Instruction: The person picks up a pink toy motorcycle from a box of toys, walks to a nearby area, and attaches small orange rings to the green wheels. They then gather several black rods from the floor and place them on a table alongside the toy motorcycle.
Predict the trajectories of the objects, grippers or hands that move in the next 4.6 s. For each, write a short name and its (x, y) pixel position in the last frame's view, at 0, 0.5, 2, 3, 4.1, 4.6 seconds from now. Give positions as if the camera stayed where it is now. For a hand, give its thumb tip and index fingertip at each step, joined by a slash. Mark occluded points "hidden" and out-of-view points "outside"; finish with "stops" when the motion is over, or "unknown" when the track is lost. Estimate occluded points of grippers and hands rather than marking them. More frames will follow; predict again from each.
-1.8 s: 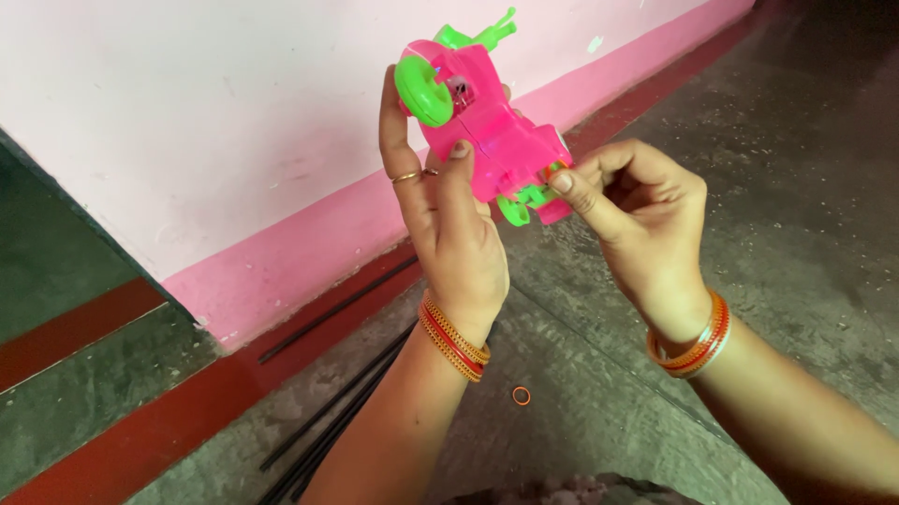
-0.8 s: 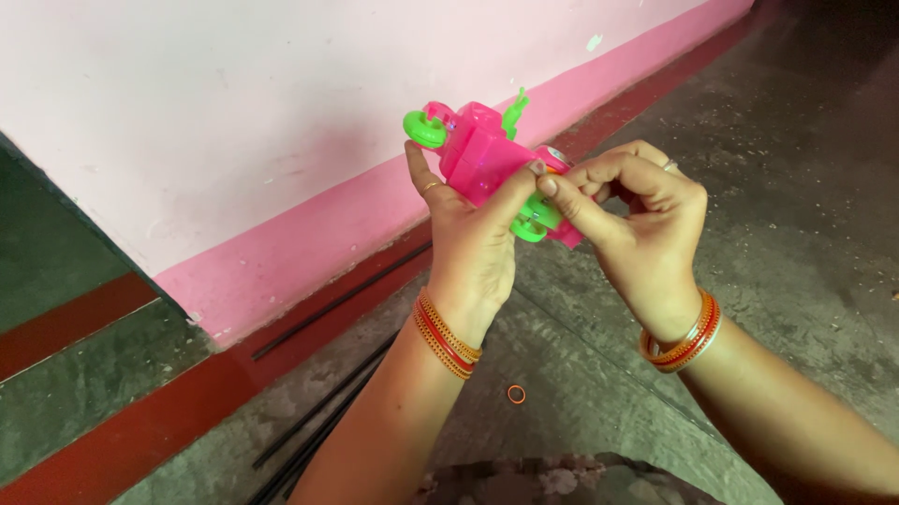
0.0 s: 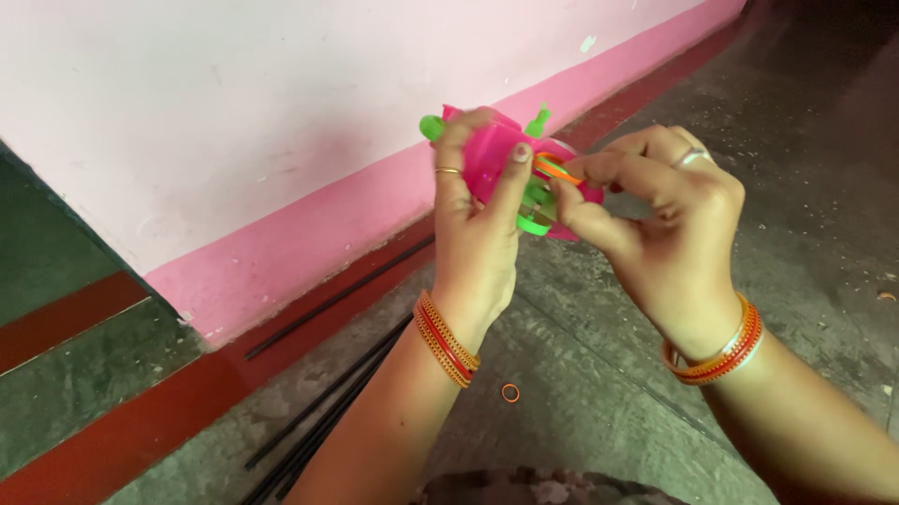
pink toy motorcycle with green wheels: (499, 157) (505, 148) (495, 117) (498, 114) (510, 143) (512, 137)
left hand: (522, 158)/(462, 110) (540, 158)/(540, 142) (536, 183)/(511, 142) (546, 169)/(518, 125) (540, 160)/(510, 81) (540, 162)/(502, 70)
right hand: (562, 193)/(582, 175) (570, 195)/(583, 164) (570, 208)/(574, 182) (580, 198)/(584, 169) stops

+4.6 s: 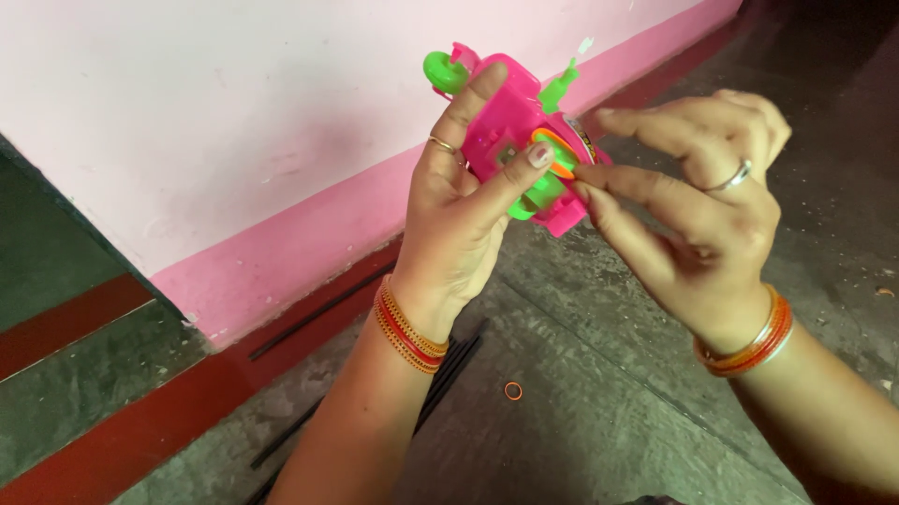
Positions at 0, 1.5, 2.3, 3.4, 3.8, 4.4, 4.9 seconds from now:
pink toy motorcycle with green wheels: (508, 133) (531, 125) (531, 126) (546, 127) (549, 143) (551, 129) (528, 129)
small orange ring: (555, 153) (569, 143) (577, 129) (564, 128) (551, 135) (554, 134) (569, 145)
left hand: (536, 157)/(499, 68) (547, 170)/(542, 125) (567, 162)/(551, 129) (539, 136)/(528, 106) (514, 121)/(516, 103) (518, 117)/(527, 111) (537, 129)/(544, 123)
right hand: (580, 194)/(589, 178) (580, 166)/(610, 137) (572, 148)/(602, 134) (591, 156)/(615, 108) (572, 190)/(604, 116) (568, 204)/(604, 124) (570, 174)/(585, 140)

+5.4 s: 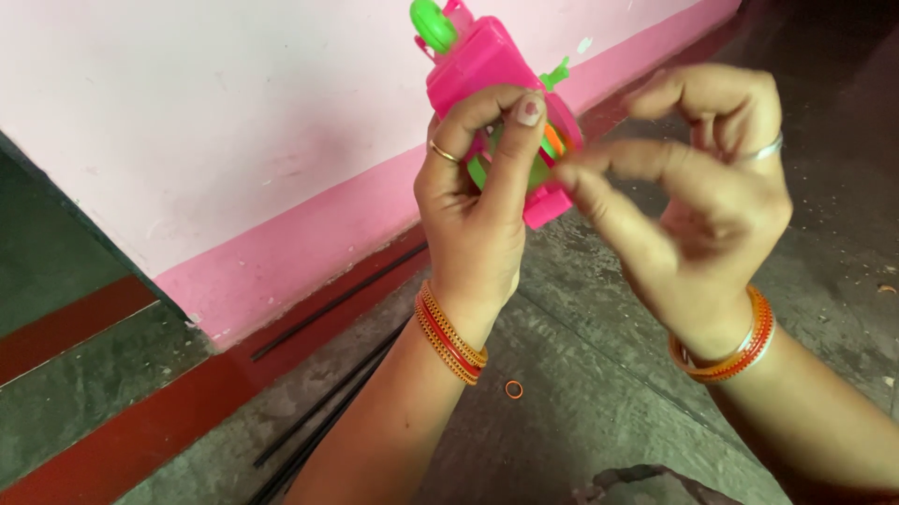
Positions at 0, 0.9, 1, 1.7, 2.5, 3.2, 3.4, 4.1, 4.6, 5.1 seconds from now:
pink toy motorcycle with green wheels: (497, 109) (481, 100) (482, 100) (505, 110) (517, 122) (542, 148) (532, 142) (508, 133) (501, 129) (510, 134)
small orange ring: (553, 139) (563, 133) (561, 136) (562, 119) (552, 113) (574, 132) (569, 131) (556, 136) (551, 138) (557, 146)
left hand: (532, 119)/(534, 121) (554, 115)/(543, 122) (548, 116)/(536, 117) (542, 133)/(536, 120) (557, 133)/(554, 107) (561, 138)/(548, 106) (556, 139)/(548, 110) (549, 142)/(545, 131) (548, 147)/(537, 132) (546, 153)/(552, 142)
right hand: (564, 179)/(587, 159) (570, 163)/(582, 136) (563, 169)/(580, 143) (576, 153)/(591, 134) (582, 142)/(583, 120) (595, 157)/(592, 126) (592, 160)/(593, 128) (574, 169)/(578, 144) (575, 173)/(587, 161) (579, 181)/(580, 150)

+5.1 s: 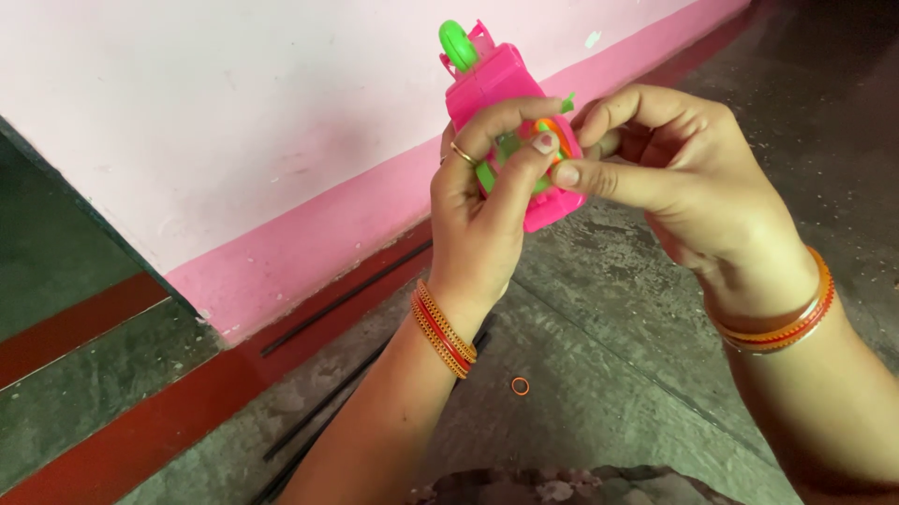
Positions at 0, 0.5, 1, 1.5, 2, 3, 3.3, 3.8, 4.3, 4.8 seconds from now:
pink toy motorcycle with green wheels: (508, 126) (518, 120) (537, 156) (485, 251) (453, 297) (445, 273) (449, 267) (473, 300) (492, 312) (490, 345)
small orange ring: (555, 137) (563, 129) (582, 174) (535, 196) (521, 370) hidden hidden hidden hidden hidden
bundle of black rods: (326, 415) (326, 415) (326, 415) (326, 415) (326, 415) (326, 415) (326, 415) (326, 415) (326, 415) (359, 317)
left hand: (544, 144)/(550, 133) (542, 130)/(558, 97) (545, 170)/(546, 114) (472, 220)/(476, 205) (441, 265)/(442, 269) (417, 252)/(433, 242) (432, 266)/(411, 251) (351, 325)/(331, 309) (331, 345)/(328, 336) (405, 454)/(360, 374)
right hand: (577, 172)/(579, 141) (574, 163)/(590, 134) (573, 141)/(568, 117) (547, 174)/(549, 164) (510, 374)/(508, 365) (459, 259)/(448, 269) (455, 279)/(454, 277) (468, 291)/(471, 298) (488, 306)/(492, 311) (489, 331)/(487, 343)

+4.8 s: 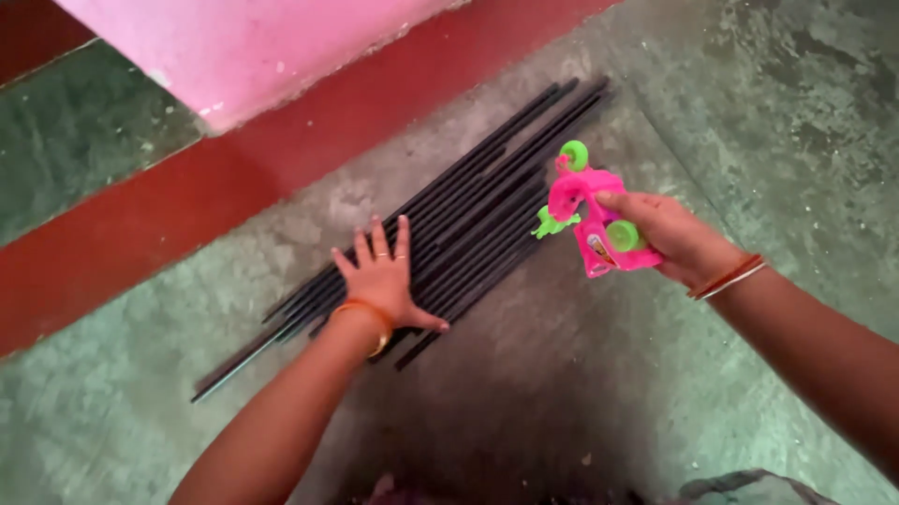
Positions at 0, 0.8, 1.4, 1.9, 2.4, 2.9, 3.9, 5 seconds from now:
pink toy motorcycle with green wheels: (596, 217) (629, 238) (607, 367) (564, 339) (564, 336) (559, 332) (767, 188) (591, 250)
bundle of black rods: (442, 238) (477, 236) (483, 245) (531, 236) (549, 241) (551, 241) (611, 145) (481, 198)
left hand: (443, 326)/(394, 212) (463, 228)/(462, 228) (465, 227)/(408, 202) (527, 290)/(473, 241) (508, 290)/(488, 246) (513, 292)/(495, 254) (604, 50)/(555, 14) (496, 212)/(472, 193)
right hand: (605, 198)/(589, 210) (636, 215)/(621, 231) (612, 325)/(587, 348) (564, 296)/(540, 324) (566, 292)/(541, 320) (560, 291)/(539, 317) outside/(719, 62) (592, 215)/(556, 220)

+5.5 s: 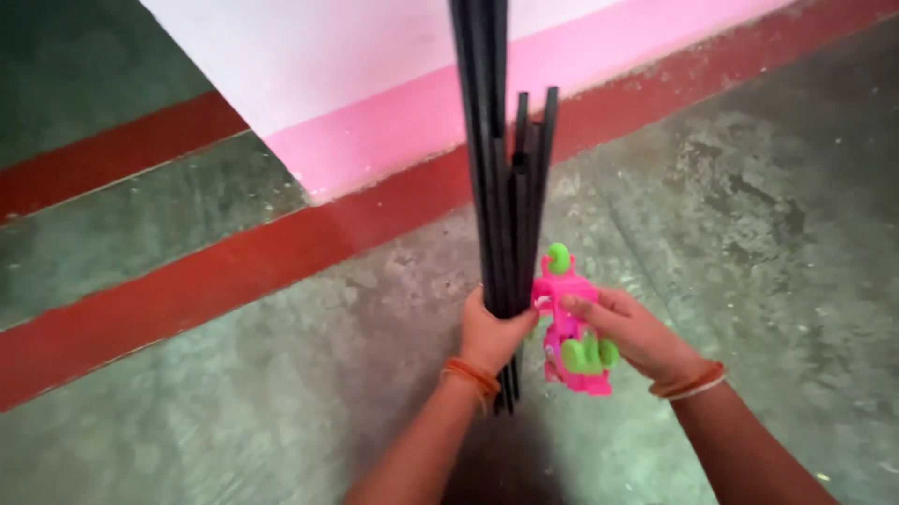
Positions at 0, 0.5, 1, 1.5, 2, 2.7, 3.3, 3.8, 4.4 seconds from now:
pink toy motorcycle with green wheels: (570, 328) hidden hidden hidden hidden hidden hidden hidden outside
bundle of black rods: (506, 231) hidden hidden hidden hidden hidden hidden hidden outside

